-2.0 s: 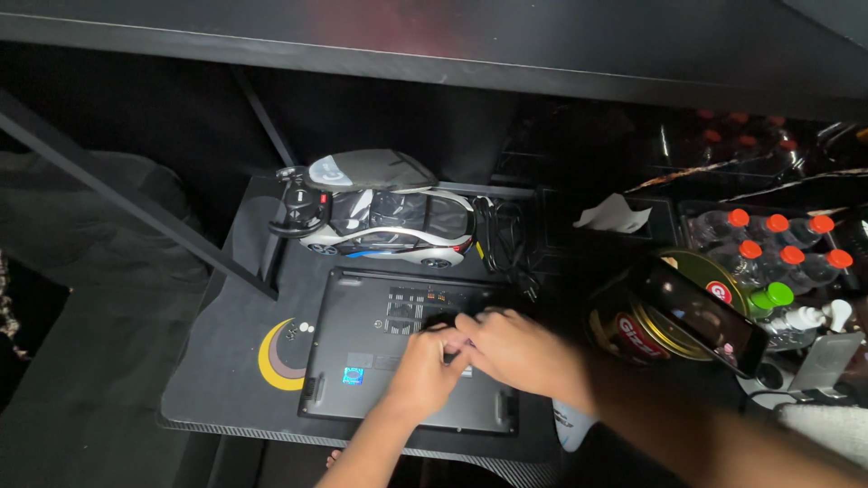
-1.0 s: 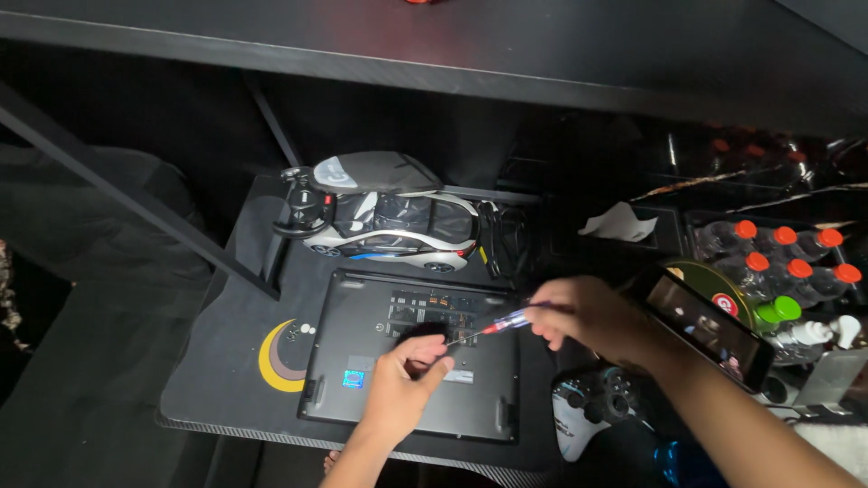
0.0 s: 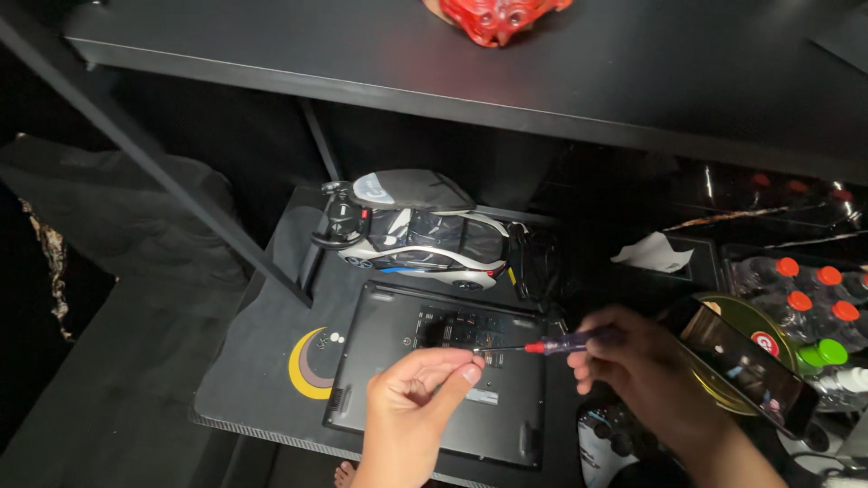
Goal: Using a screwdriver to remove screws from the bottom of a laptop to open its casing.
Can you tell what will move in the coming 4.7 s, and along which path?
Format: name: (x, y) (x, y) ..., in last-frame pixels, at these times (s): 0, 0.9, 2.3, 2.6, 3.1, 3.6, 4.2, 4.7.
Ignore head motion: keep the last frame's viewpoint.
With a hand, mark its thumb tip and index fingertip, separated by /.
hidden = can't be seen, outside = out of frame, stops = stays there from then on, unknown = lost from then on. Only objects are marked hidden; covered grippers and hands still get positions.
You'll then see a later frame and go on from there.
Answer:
small screwdriver with purple and red handle: (559, 344) (391, 358) (429, 351) (428, 351) (439, 350) (468, 349) (471, 360) (401, 375)
left hand: (471, 374)/(472, 359) (309, 362)/(307, 357) (327, 345)/(327, 342) (315, 334)/(314, 337) (333, 354)/(339, 352) (343, 356)/(350, 340) (361, 361)/(364, 344) (321, 366)/(325, 348)
right hand: (596, 342)/(585, 337) (420, 365)/(415, 364) (457, 360)/(451, 363) (456, 359)/(451, 361) (461, 353)/(463, 343) (501, 359)/(499, 344) (481, 389)/(490, 363) (419, 390)/(411, 371)

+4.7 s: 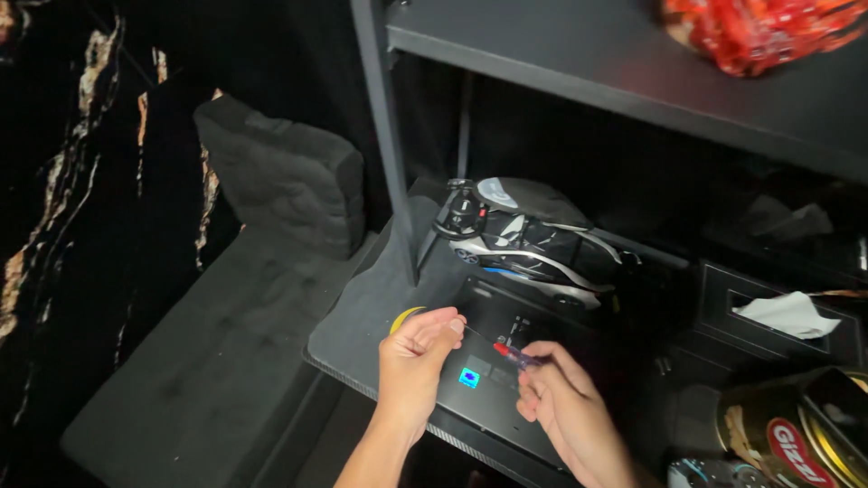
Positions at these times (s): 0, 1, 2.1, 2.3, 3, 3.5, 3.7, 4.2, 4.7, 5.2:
small screwdriver with purple and red handle: (515, 355) (468, 300) (449, 311) (446, 310) (444, 313) (442, 316) (445, 310) stops
left hand: (458, 325)/(458, 313) (445, 374)/(439, 343) (445, 369)/(438, 345) (435, 354)/(429, 336) (450, 330)/(442, 316) (444, 327)/(439, 312) (450, 328)/(442, 316) stops
right hand: (532, 373)/(525, 354) (469, 307)/(470, 295) (450, 322)/(450, 308) (441, 315)/(452, 303) (441, 325)/(436, 316) (434, 321)/(443, 301) (443, 321)/(451, 304) (433, 322)/(449, 302) (442, 323)/(448, 306) (439, 321)/(463, 311)

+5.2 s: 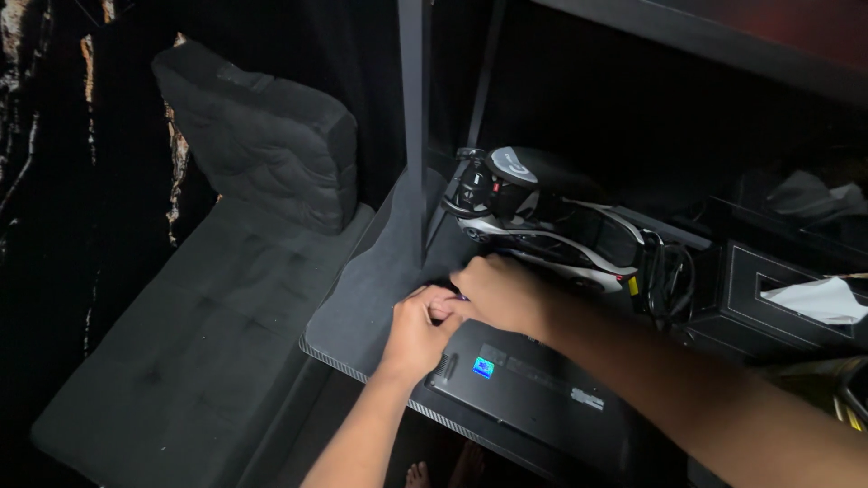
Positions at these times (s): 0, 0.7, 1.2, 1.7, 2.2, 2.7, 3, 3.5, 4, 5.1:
small screwdriver with purple and red handle: (454, 298) hidden hidden (496, 310) (506, 332) (502, 335) (503, 334) (509, 341) (504, 354) (446, 349)
left hand: (458, 314)/(454, 299) (453, 315)/(452, 304) (444, 333)/(444, 318) (424, 347)/(428, 346) (415, 331)/(414, 313) (413, 334)/(406, 304) (417, 335)/(412, 306) (426, 346)/(420, 320) (433, 349)/(425, 331) (417, 400)/(420, 366)
right hand: (446, 310)/(472, 298) (443, 306)/(455, 302) (447, 311)/(459, 310) (488, 312)/(510, 313) (504, 337)/(503, 339) (503, 340)/(502, 332) (502, 344)/(503, 335) (505, 357)/(503, 336) (501, 365)/(503, 353) (451, 358)/(451, 349)

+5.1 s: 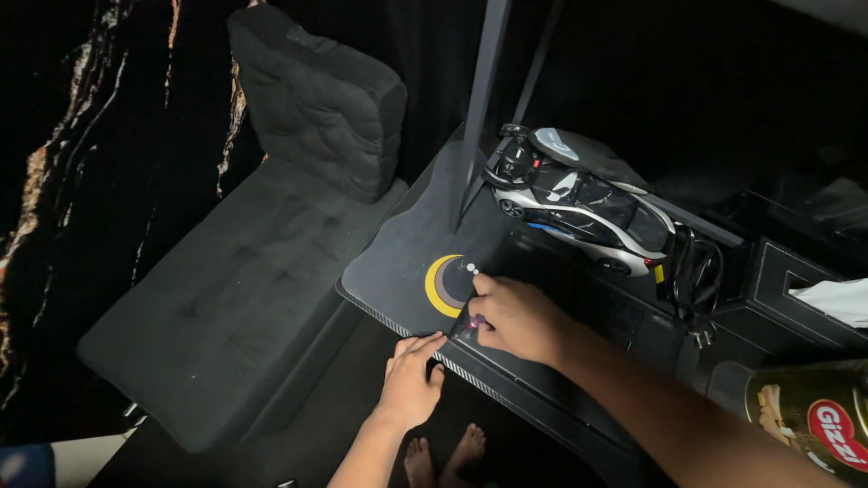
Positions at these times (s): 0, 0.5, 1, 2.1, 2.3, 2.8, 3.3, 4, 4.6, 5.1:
small screwdriver with purple and red handle: (477, 321) (468, 324) hidden hidden hidden hidden hidden (460, 315) (454, 321) (483, 305)
left hand: (439, 371)/(444, 340) (437, 372)/(444, 339) (441, 347)/(443, 328) (451, 330)/(447, 324) (463, 335)/(462, 323) (464, 328)/(465, 311) (468, 334)/(473, 323) (458, 331)/(460, 317) (457, 331)/(450, 312) (453, 338)/(442, 319)
right hand: (481, 330)/(482, 321) (477, 327)/(475, 323) (462, 327)/(445, 300) (434, 327)/(452, 314) (443, 327)/(439, 307) (447, 322)/(468, 309) (458, 317)/(483, 313) (450, 314)/(455, 297) (450, 329)/(443, 315) (450, 320)/(461, 306)

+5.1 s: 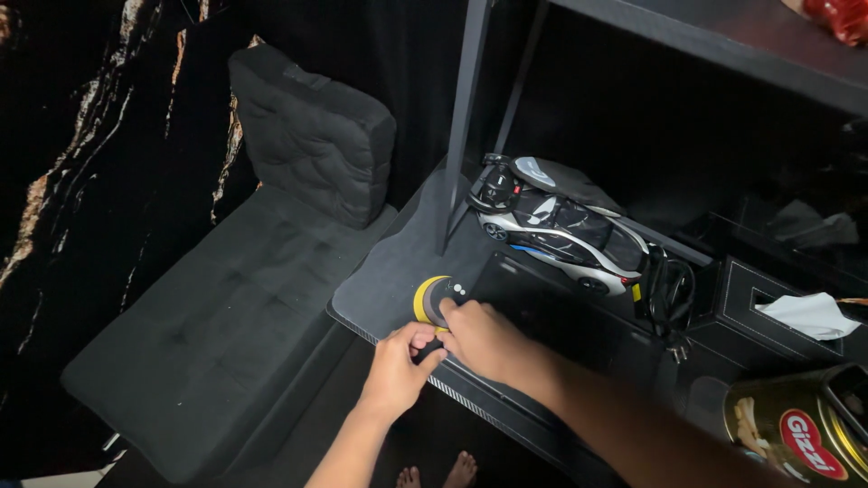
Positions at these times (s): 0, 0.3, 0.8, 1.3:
small screwdriver with purple and red handle: (472, 320) (488, 311) (514, 297) (516, 288)
left hand: (444, 352)/(432, 335) (415, 333)/(408, 327) (438, 302)/(447, 287) (440, 292)/(445, 288)
right hand: (440, 335)/(451, 321) (454, 347)/(462, 334) (512, 299)/(517, 295) (517, 290)/(519, 291)

